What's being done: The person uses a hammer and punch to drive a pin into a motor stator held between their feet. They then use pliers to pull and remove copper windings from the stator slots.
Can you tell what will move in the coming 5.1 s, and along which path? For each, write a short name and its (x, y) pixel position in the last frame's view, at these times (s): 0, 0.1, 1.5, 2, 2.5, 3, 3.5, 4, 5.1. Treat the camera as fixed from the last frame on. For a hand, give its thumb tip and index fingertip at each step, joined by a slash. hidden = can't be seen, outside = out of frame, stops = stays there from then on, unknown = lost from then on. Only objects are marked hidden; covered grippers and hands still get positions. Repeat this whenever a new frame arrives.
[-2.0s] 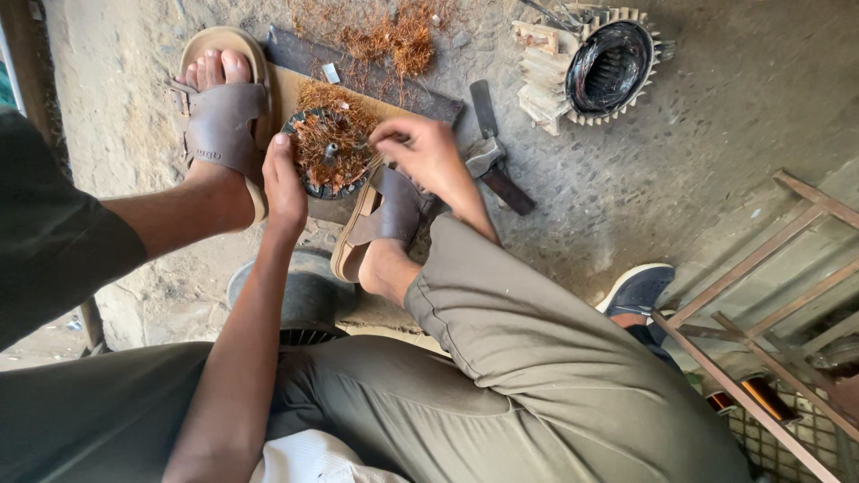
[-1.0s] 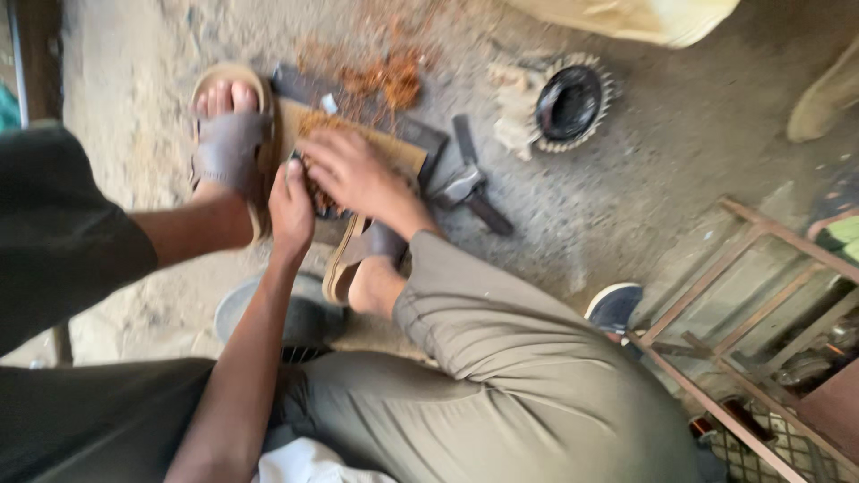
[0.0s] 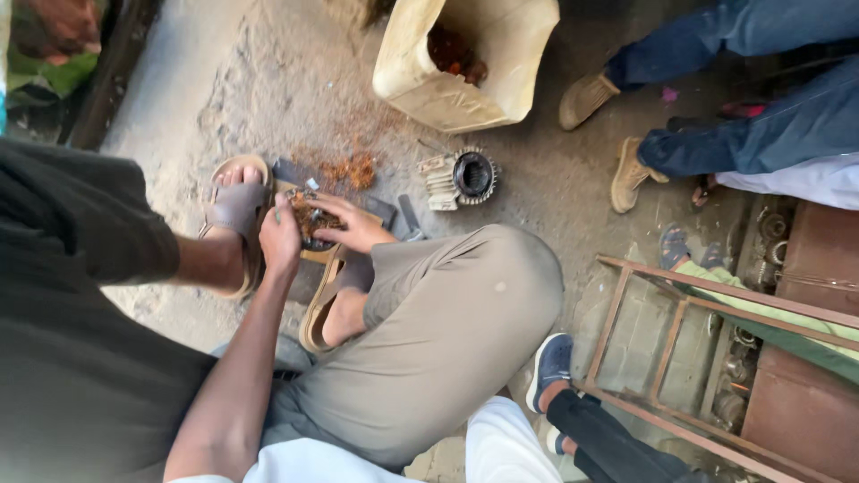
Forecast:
round fan stator with copper windings: (310, 219) (313, 219) (329, 199) (335, 190) (341, 182) (387, 200) (350, 195) (323, 156) (338, 170)
large metal scissors: hidden hidden hidden hidden (721, 54) (433, 278) (397, 296) (368, 290) (360, 292)
left hand: (283, 175)/(287, 193) (286, 175)/(286, 194) (286, 152)/(307, 154) (299, 149)/(322, 160) (306, 140)/(328, 151) (351, 158)/(371, 165) (317, 150)/(325, 152) (291, 104)/(302, 120) (297, 133)/(309, 146)
right hand: (280, 224)/(268, 173) (296, 217)/(287, 194) unknown

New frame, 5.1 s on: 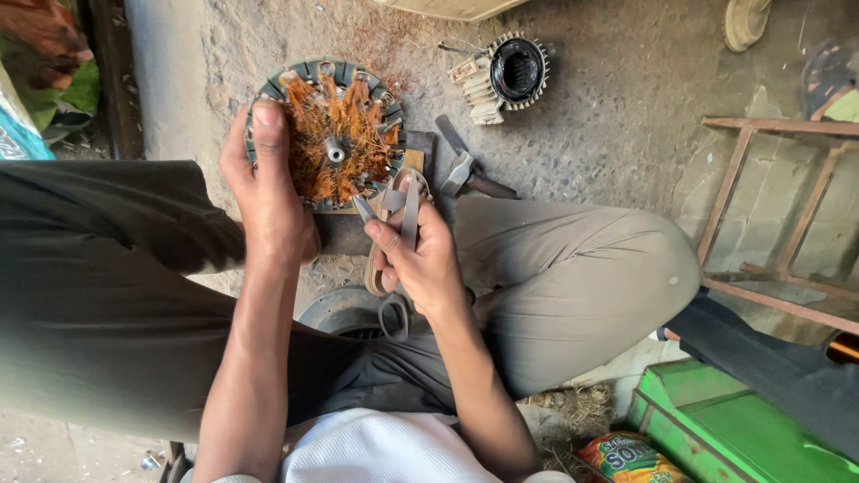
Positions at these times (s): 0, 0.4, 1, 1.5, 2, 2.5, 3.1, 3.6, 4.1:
round fan stator with copper windings: (330, 137) (348, 142) (356, 143) (360, 144) (373, 145) (324, 119) (313, 121) (334, 126) (323, 118)
large metal scissors: (399, 259) (410, 273) (414, 246) (409, 238) (447, 237) (408, 258) (388, 252) (418, 256) (391, 264)
left hand: (264, 113)/(292, 115) (288, 118)/(312, 117) (295, 126)/(318, 137) (296, 134)/(319, 133) (321, 135)/(335, 99) (241, 97)/(290, 73) (238, 113)/(267, 91) (269, 118)/(296, 98) (254, 113)/(263, 87)
right hand: (369, 224)/(385, 227) (397, 235)/(405, 234) (394, 218)/(407, 222) (382, 207)/(402, 215) (451, 193)/(437, 172) (411, 236)/(386, 212) (357, 220)/(371, 227) (430, 217)/(421, 211) (373, 230)/(375, 221)

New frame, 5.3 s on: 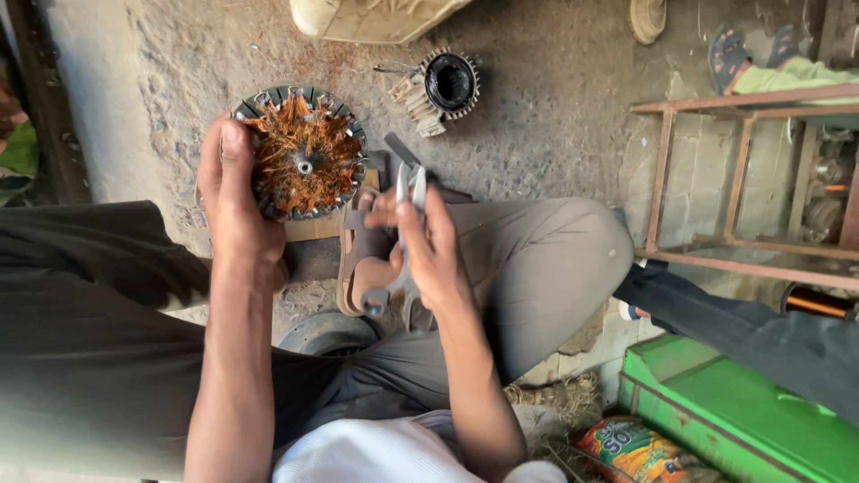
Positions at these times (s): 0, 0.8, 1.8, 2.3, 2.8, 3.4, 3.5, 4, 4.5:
round fan stator with copper windings: (299, 154) (307, 166) (296, 159) (270, 143) (276, 145) (305, 160) (306, 153) (295, 142) (294, 147)
large metal scissors: (407, 244) (384, 237) (375, 227) (356, 274) (357, 277) (355, 244) (367, 252) (356, 266) (359, 273)
left hand: (231, 128)/(257, 122) (267, 137)/(263, 134) (253, 126)/(258, 131) (203, 123)/(232, 132) (207, 129)/(233, 133) (259, 143)/(267, 142) (259, 142)/(266, 141) (230, 145)/(248, 146) (232, 150)/(251, 154)
right hand: (392, 212)/(386, 198) (350, 214)/(372, 213) (360, 216)/(360, 204) (336, 244)/(333, 243) (340, 247)/(339, 253) (345, 224)/(346, 219) (362, 231)/(358, 224) (333, 228)/(336, 236) (345, 244)/(340, 248)

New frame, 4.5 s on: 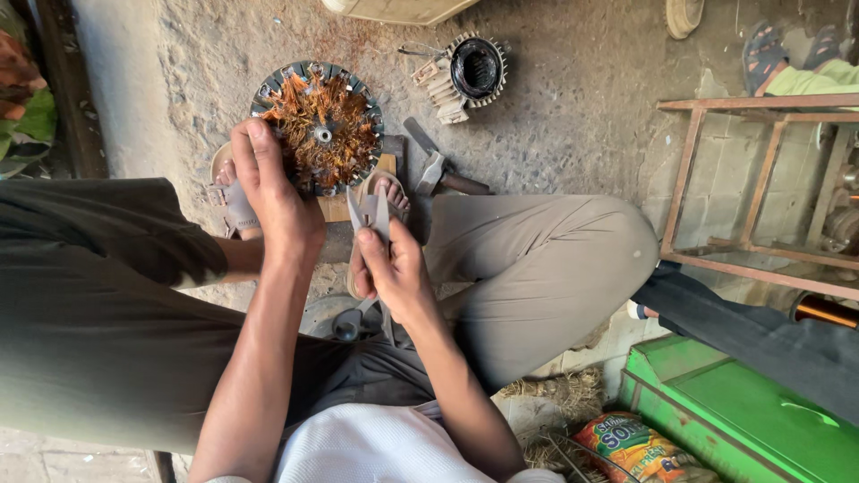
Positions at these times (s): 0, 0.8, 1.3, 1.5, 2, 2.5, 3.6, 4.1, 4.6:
round fan stator with copper windings: (318, 129) (356, 133) (329, 143) (324, 142) (337, 152) (322, 141) (305, 142) (290, 121) (301, 140)
large metal scissors: (376, 262) (402, 214) (404, 274) (395, 267) (395, 224) (389, 232) (380, 302) (397, 272) (404, 275)
left hand: (255, 129)/(274, 134) (283, 141)/(308, 111) (261, 109)/(291, 99) (254, 107)/(282, 90) (269, 106)/(299, 105) (249, 105)/(280, 95) (346, 121)/(343, 66) (332, 104)/(335, 57) (339, 125)/(344, 73)
right hand: (363, 232)/(358, 234) (421, 179)/(409, 178) (396, 234)/(385, 228) (379, 242)/(372, 240) (382, 213)/(391, 217) (383, 211)/(381, 205) (391, 262)/(368, 265) (373, 241)/(356, 249) (375, 233)/(360, 247)

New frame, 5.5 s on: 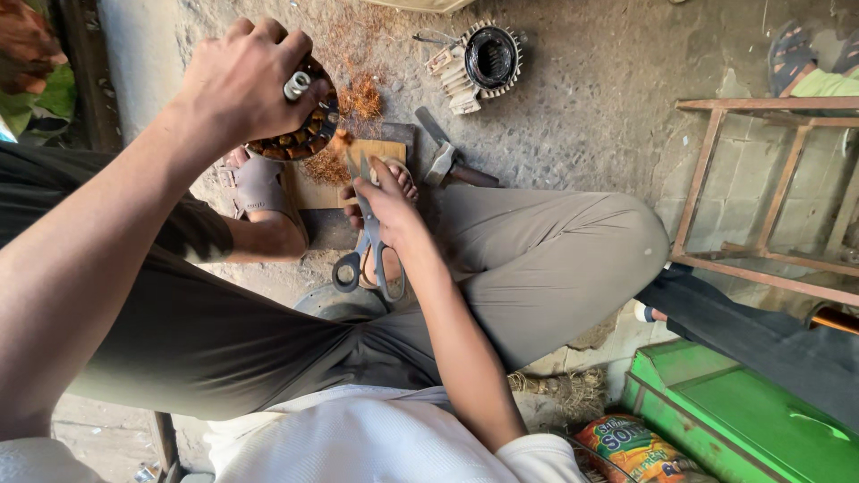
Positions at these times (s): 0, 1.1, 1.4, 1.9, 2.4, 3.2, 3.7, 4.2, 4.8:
round fan stator with copper windings: (283, 103) (307, 121) (304, 129) (299, 112) (306, 113) (304, 130) (296, 115) (301, 108) (300, 103)
large metal scissors: (369, 228) (360, 237) (384, 229) (370, 269) (368, 263) (383, 235) (366, 260) (353, 260) (362, 254)
left hand: (325, 89)/(300, 45) (347, 92)/(334, 64) (337, 111)/(323, 73) (321, 98)/(288, 54) (324, 98)/(307, 49) (321, 131)/(303, 74) (320, 116)/(283, 57) (325, 97)/(270, 40) (321, 95)/(271, 32)
right hand: (345, 163)/(353, 136) (344, 200)/(333, 208) (381, 186)/(365, 191) (356, 220)/(340, 218) (348, 214)/(332, 217) (373, 193)/(355, 201) (354, 208)/(338, 203) (337, 213)/(319, 213) (341, 206)/(325, 208)

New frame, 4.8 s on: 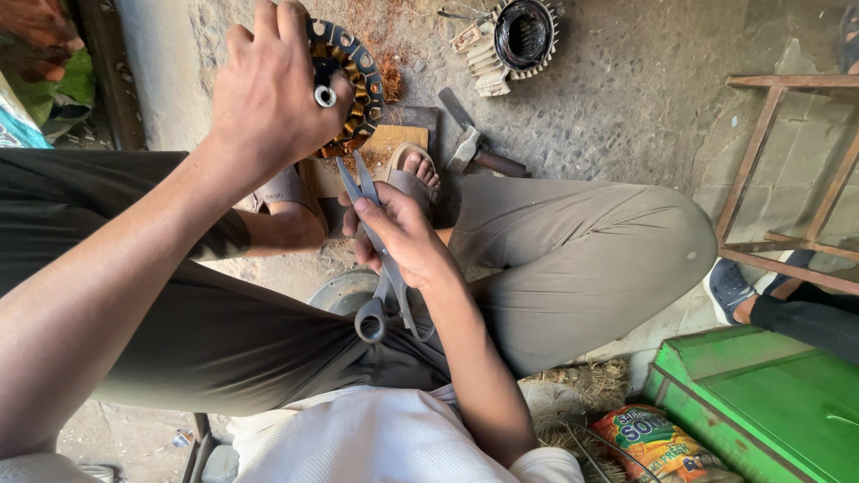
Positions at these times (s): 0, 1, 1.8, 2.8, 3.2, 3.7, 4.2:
round fan stator with copper windings: (318, 91) (302, 107) (324, 92) (314, 113) (320, 109) stops
large metal scissors: (383, 251) (390, 217) (374, 252) (401, 226) (373, 267) (365, 256) (402, 225)
left hand: (340, 82)/(286, 13) (334, 107)/(297, 27) (344, 81)/(311, 8) (349, 96)/(298, 39) (347, 95)/(299, 48) (349, 84)/(298, 44) (352, 78)/(304, 43)
right hand: (361, 201)/(344, 202) (382, 132)/(378, 133) (356, 200)/(342, 206) (396, 143)/(385, 151) (357, 203)/(340, 209) (346, 192)/(331, 202) (400, 162)/(376, 166)

